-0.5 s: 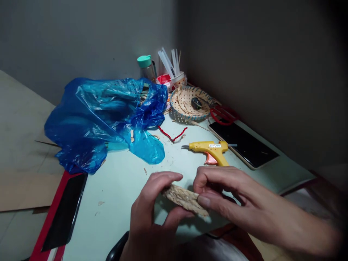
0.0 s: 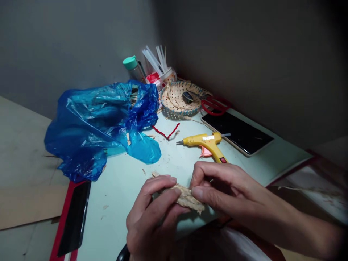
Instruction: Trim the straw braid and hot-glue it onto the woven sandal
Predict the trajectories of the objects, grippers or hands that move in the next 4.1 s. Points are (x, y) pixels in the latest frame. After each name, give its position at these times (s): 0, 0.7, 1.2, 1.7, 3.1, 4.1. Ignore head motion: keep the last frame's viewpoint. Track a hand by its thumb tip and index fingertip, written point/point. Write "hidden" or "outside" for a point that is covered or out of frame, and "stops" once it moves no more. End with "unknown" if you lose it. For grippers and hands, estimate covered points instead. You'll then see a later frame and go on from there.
woven straw sandal: (186, 198) (187, 194) (187, 188) (193, 194) (150, 193) (130, 212)
left hand: (182, 201)/(184, 198) (184, 196)/(189, 190) (152, 183)/(156, 172) (182, 183)/(179, 193) (81, 179)/(84, 177) (145, 216)/(115, 184)
right hand: (189, 189)/(204, 202) (193, 187)/(207, 201) (191, 182)/(198, 193) (190, 171)/(188, 190) (155, 202)/(162, 191) (126, 214)/(134, 227)

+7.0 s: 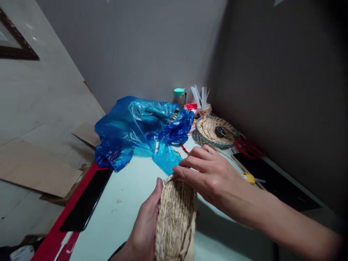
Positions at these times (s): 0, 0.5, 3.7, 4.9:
woven straw sandal: (176, 220) (184, 213) (172, 196) (173, 189)
left hand: (163, 178)/(187, 189) (178, 175)/(183, 171) (172, 191)/(172, 183) unknown
right hand: (180, 173)/(177, 176) (185, 171)/(179, 174) (182, 177)/(186, 191) (180, 176)/(175, 181)

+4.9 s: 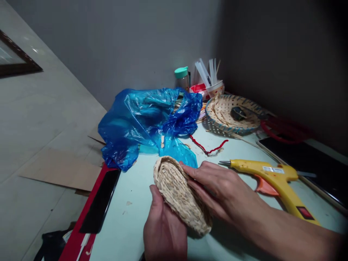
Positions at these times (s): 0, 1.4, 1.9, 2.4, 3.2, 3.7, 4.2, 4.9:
woven straw sandal: (181, 196) (196, 209) (193, 203) (200, 206) (194, 201) (198, 204) (198, 204) (222, 211)
right hand: (189, 179)/(184, 184) (222, 206)/(193, 187) (205, 195)/(205, 198) (202, 179)/(205, 196) (216, 190)/(214, 215) unknown

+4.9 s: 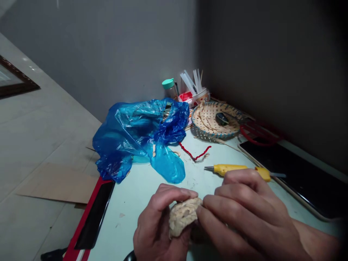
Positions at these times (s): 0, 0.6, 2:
left hand: (194, 215)/(190, 197) (190, 213)/(183, 201) (170, 189)/(172, 179)
right hand: (206, 204)/(195, 218) (210, 203)/(195, 213) (194, 195)/(193, 203)

